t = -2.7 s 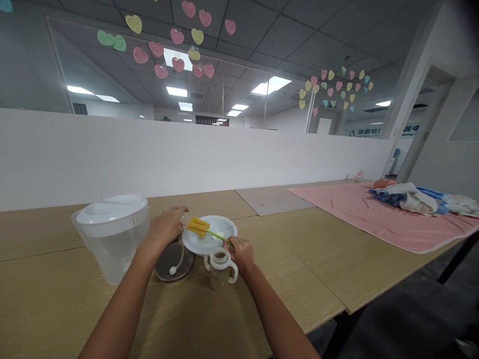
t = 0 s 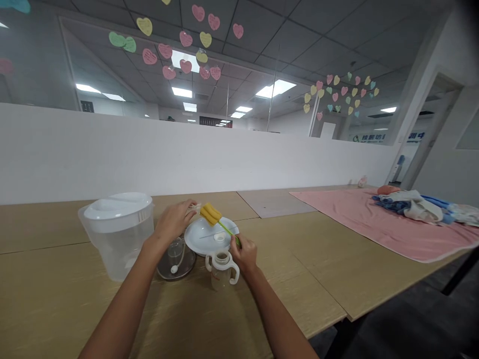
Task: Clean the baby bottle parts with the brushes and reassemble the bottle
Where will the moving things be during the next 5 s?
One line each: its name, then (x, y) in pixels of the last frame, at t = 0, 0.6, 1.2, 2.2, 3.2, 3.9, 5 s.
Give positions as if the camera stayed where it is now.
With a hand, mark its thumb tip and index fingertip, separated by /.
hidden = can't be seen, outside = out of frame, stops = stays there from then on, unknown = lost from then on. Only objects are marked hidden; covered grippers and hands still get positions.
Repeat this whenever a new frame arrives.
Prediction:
clear silicone bottle nipple: (196, 208) (199, 211) (199, 212) (197, 213) (199, 212) (169, 249) (168, 254)
left hand: (195, 210)/(196, 205) (200, 212)/(199, 208) (200, 207)/(194, 220) (192, 215)/(198, 209) (204, 211)/(196, 217) (164, 256)/(174, 253) (170, 255)/(170, 256)

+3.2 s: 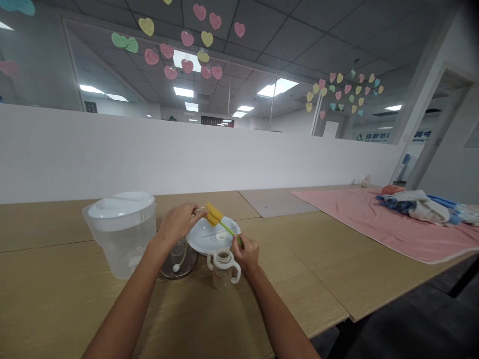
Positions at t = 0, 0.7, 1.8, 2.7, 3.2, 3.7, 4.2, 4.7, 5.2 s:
yellow sponge brush with green handle: (224, 225) (223, 225) (223, 225) (224, 223) (225, 223) (225, 223) (225, 222) (221, 228) (211, 242)
clear silicone bottle nipple: (201, 211) (172, 248) (171, 252) (173, 253) (174, 254) (174, 254) (174, 254) hidden hidden
white bottle collar ring: (222, 236) (222, 236) (222, 236) (222, 236) (223, 238) (222, 239) (211, 238) (176, 241) (182, 249)
left hand: (206, 211)/(198, 217) (167, 254)/(177, 251) (173, 253)/(173, 255) (197, 232)/(196, 237) (225, 241)/(221, 251) (225, 242)/(218, 252) (218, 238)/(216, 241) (176, 253)/(180, 251) (182, 256)/(180, 243)
right hand: (236, 237)/(235, 244) (236, 237)/(236, 245) (236, 237)/(235, 244) (237, 236)/(236, 243) (237, 236)/(236, 243) (237, 236)/(237, 243) (238, 236)/(237, 242) (236, 238)/(236, 248) (231, 242)/(234, 255)

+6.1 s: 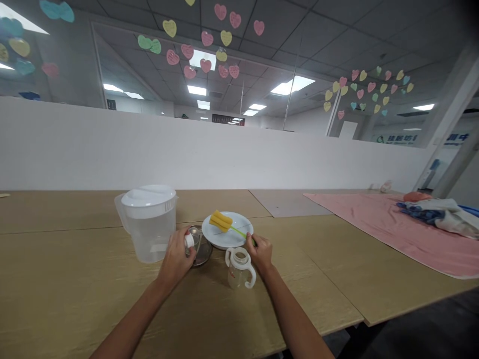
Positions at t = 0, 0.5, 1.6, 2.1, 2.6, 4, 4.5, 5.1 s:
left hand: (190, 245)/(191, 228) (193, 244)/(190, 229) (193, 246)/(196, 241) (191, 245)/(194, 237) (189, 247)/(195, 240) stops

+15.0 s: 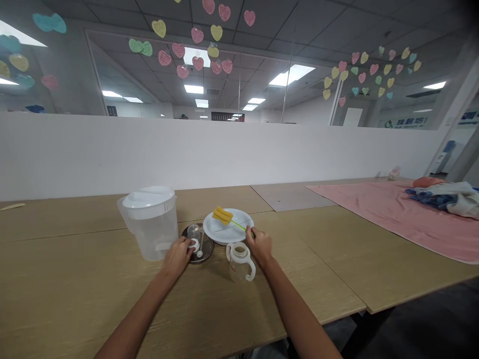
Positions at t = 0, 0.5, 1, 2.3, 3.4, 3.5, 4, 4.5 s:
left hand: (192, 247)/(193, 245) (192, 246)/(194, 247) (193, 246)/(192, 247) (193, 247)/(193, 245) (193, 247)/(194, 245) (193, 247)/(194, 244) (193, 246)/(195, 242) (192, 246)/(194, 235)

